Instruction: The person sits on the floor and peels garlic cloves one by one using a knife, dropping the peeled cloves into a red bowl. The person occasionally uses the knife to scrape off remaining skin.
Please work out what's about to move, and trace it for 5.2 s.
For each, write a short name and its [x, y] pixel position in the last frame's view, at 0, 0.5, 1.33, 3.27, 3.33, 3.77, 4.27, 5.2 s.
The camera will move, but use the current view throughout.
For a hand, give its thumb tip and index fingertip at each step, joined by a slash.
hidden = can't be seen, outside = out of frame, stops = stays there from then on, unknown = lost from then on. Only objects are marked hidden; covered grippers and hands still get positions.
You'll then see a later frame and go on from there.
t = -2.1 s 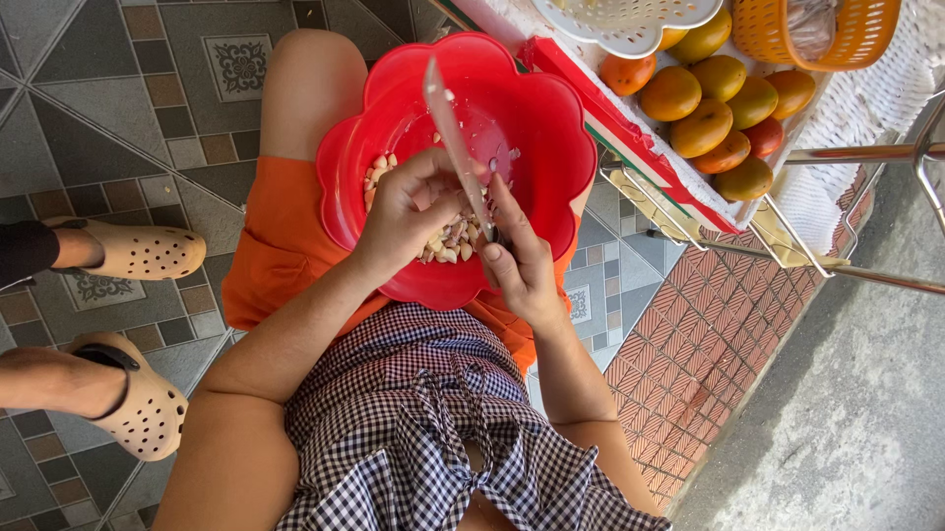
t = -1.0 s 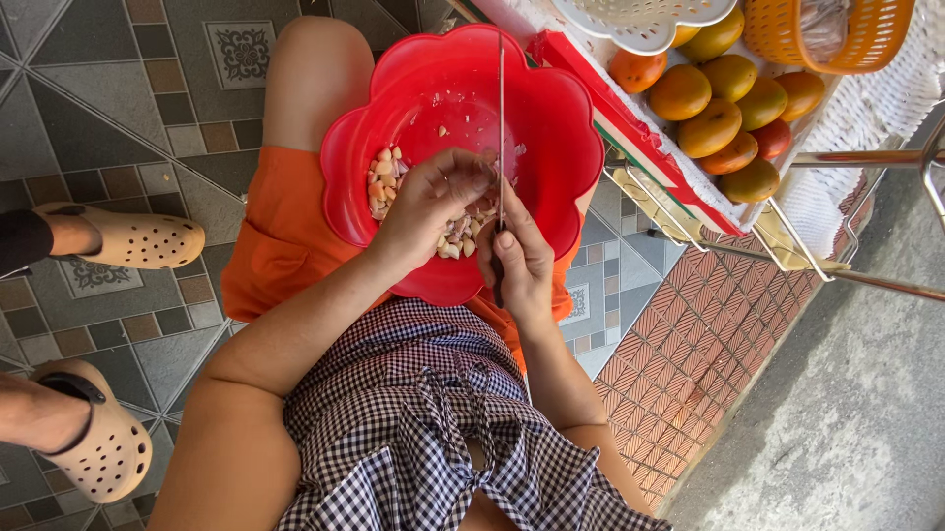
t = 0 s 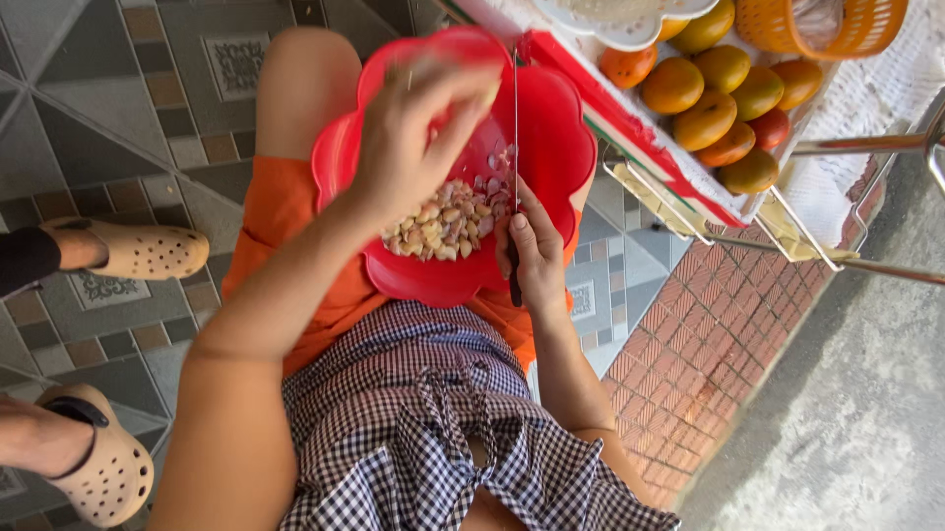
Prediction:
kitchen knife with dark handle: [515, 177] [532, 180] [514, 183] [548, 181] [545, 179] [538, 184] [555, 184] [548, 197]
left hand: [477, 102]/[485, 80] [465, 117]/[460, 114] unknown
right hand: [517, 215]/[515, 174] [529, 223]/[538, 181] [513, 234]/[525, 190] [535, 229]/[543, 187] [532, 229]/[539, 188] [525, 234]/[533, 191] [534, 239]/[544, 195] [530, 248]/[543, 204]

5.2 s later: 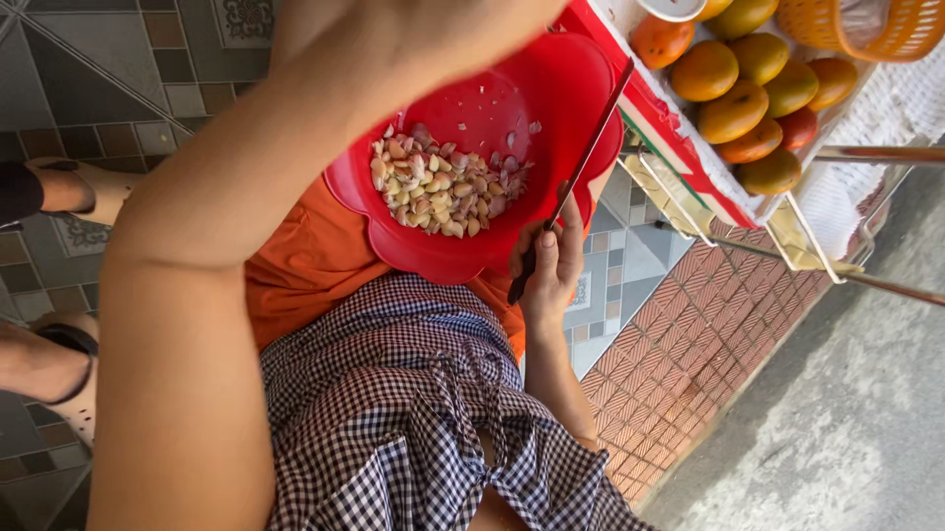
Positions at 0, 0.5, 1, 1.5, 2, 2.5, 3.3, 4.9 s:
kitchen knife with dark handle: [573, 180] [560, 172] [516, 177] [479, 157] [498, 159] [496, 156] [512, 164] [594, 165]
garlic clove: hidden hidden [468, 162] [477, 172] [488, 182] [490, 179] [489, 197] hidden
left hand: [524, 32]/[524, 33] [417, 146]/[425, 137] [479, 178]/[481, 153] [495, 195]/[494, 163] [491, 191]/[483, 169] [492, 189]/[504, 170] [482, 202]/[475, 185] [520, 37]/[516, 29]
right hand: [548, 231]/[566, 187] [539, 228]/[555, 182] [511, 240]/[527, 180] [484, 232]/[514, 178] [501, 226]/[505, 175] [505, 235]/[518, 174] [528, 227]/[505, 180] [571, 226]/[577, 179]

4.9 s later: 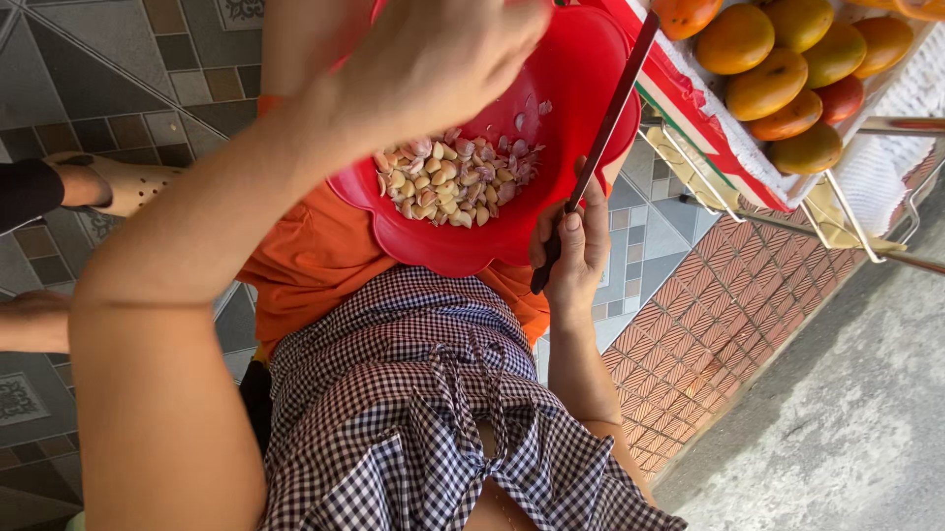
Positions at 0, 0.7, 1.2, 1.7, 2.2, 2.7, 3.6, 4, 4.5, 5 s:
kitchen knife with dark handle: [596, 150] [576, 162] [571, 167] [606, 160] [582, 157] [546, 163] [504, 118] [505, 115] [624, 130] [601, 155]
garlic clove: hidden hidden hidden hidden hidden [459, 116] [529, 131] hidden hidden hidden
left hand: [518, 15]/[514, 7] [455, 148]/[457, 151] [490, 109]/[507, 106] [504, 85]/[531, 59] [422, 180]/[435, 167] [458, 101]/[475, 96] [515, 119]/[525, 138] [509, 128]/[518, 145] unknown
right hand: [573, 214]/[580, 166] [559, 220]/[567, 173] [557, 222]/[562, 174] [578, 218]/[588, 170] [561, 216]/[567, 169] [534, 217]/[539, 168] [502, 198]/[546, 138] [500, 198]/[538, 147] [584, 197]/[608, 155] [578, 200]/[595, 161]

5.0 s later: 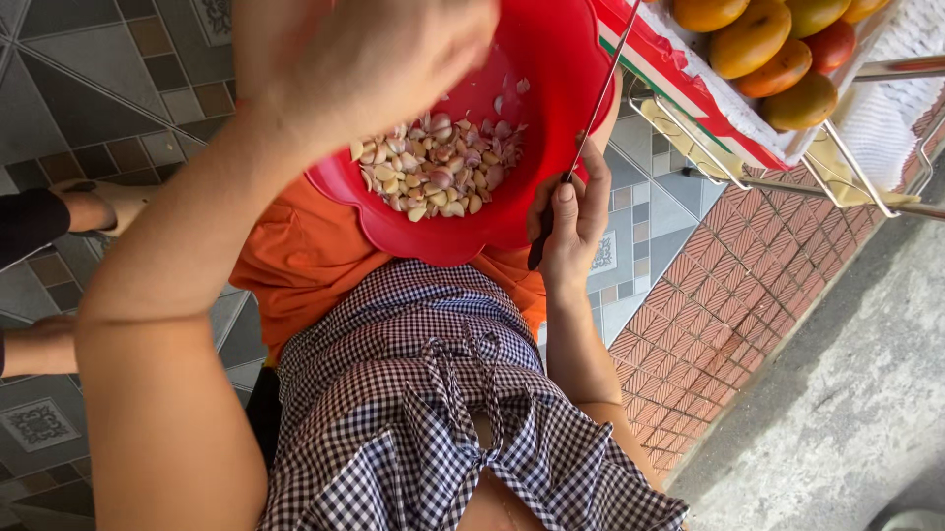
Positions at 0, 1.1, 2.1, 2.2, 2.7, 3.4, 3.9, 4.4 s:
kitchen knife with dark handle: [586, 133] [467, 129] [512, 122] [507, 123] [516, 125] [521, 137] [500, 117] [487, 111]
garlic clove: hidden hidden [484, 135] [487, 137] [445, 124] [448, 96] [447, 72] [486, 141]
left hand: [449, 97]/[440, 80] [475, 154]/[481, 133] [479, 141]/[486, 123] [479, 133]/[486, 130] [440, 85]/[464, 90] [438, 88]/[459, 68] [439, 74]/[459, 49] [485, 141]/[484, 133]
right hand: [567, 183]/[581, 139] [481, 201]/[501, 141] [517, 185]/[504, 139] [517, 186]/[504, 140] [518, 178]/[512, 131] [520, 183]/[531, 136] [501, 172]/[510, 124] [493, 185]/[504, 124]

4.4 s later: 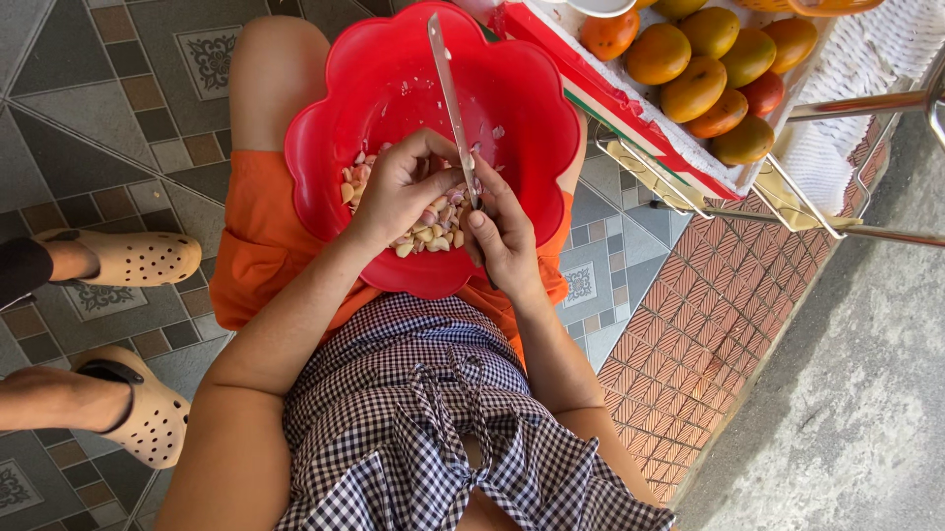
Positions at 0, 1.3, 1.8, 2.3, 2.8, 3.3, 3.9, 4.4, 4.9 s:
kitchen knife with dark handle: [462, 145] [487, 157] [503, 154] [461, 155] [486, 159] [493, 160] [466, 163] [439, 164] [455, 158]
garlic clove: [464, 171] [469, 176] [457, 168] [464, 178] [477, 189] [475, 185] [455, 166] [460, 166] [465, 173]
left hand: [462, 171]/[460, 164] [466, 182]/[463, 169] [444, 169]/[456, 158] [456, 175]/[461, 172] [462, 189]/[464, 184] [471, 189]/[470, 180] [442, 162]/[456, 166] [453, 175]/[460, 152] [464, 189]/[462, 182]
right hand: [472, 211]/[479, 156] [503, 222]/[481, 178] [511, 221]/[497, 166] [478, 237]/[481, 176] [493, 237]/[481, 185] [506, 232]/[482, 188] [476, 236]/[485, 177] [456, 234]/[473, 179] [467, 233]/[487, 178]

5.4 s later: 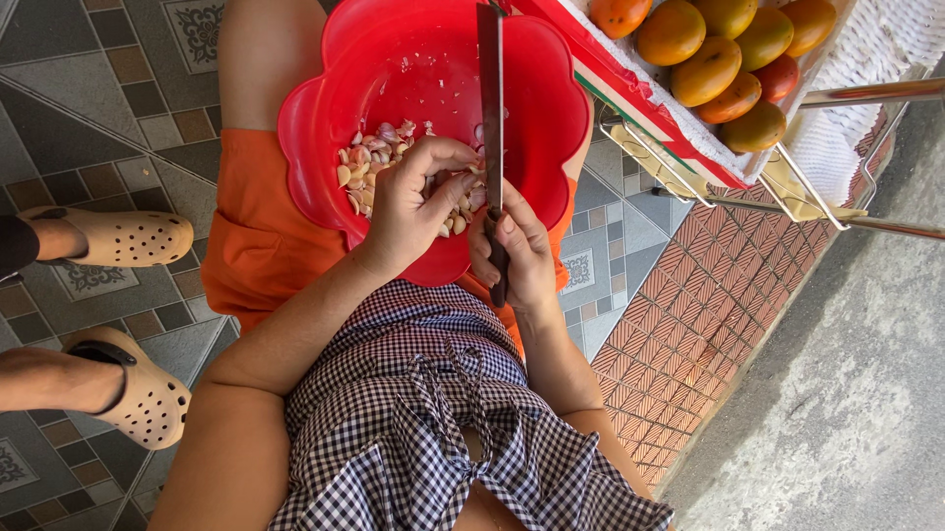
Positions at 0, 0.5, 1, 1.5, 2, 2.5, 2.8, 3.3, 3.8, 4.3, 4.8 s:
kitchen knife with dark handle: [493, 153] [543, 147] [461, 152] [448, 163] [524, 155] [529, 159] [504, 139] [468, 147] [484, 151] [467, 144] [486, 155]
garlic clove: [477, 170] [469, 169] [475, 173] [475, 160] [475, 147] hidden hidden hidden hidden hidden hidden
garlic clove: hidden hidden hidden hidden hidden hidden [455, 135] [465, 153] [474, 168] stops
left hand: [475, 172]/[472, 158] [465, 171]/[464, 165] [466, 175]/[475, 160] [455, 171]/[463, 164] [461, 134]/[469, 127] outside [400, 67]/[468, 61] [444, 134]/[486, 111] [465, 162]/[471, 158] [461, 162]/[463, 170] [464, 164]/[467, 167]
right hand: [505, 221]/[487, 174] [534, 214]/[530, 157] [478, 238]/[489, 175] [474, 231]/[483, 181] [523, 208]/[520, 159] [523, 209]/[527, 162] [499, 212]/[518, 156] [481, 215]/[486, 161] [498, 207]/[482, 163] [476, 219]/[489, 167] [496, 224]/[481, 174]

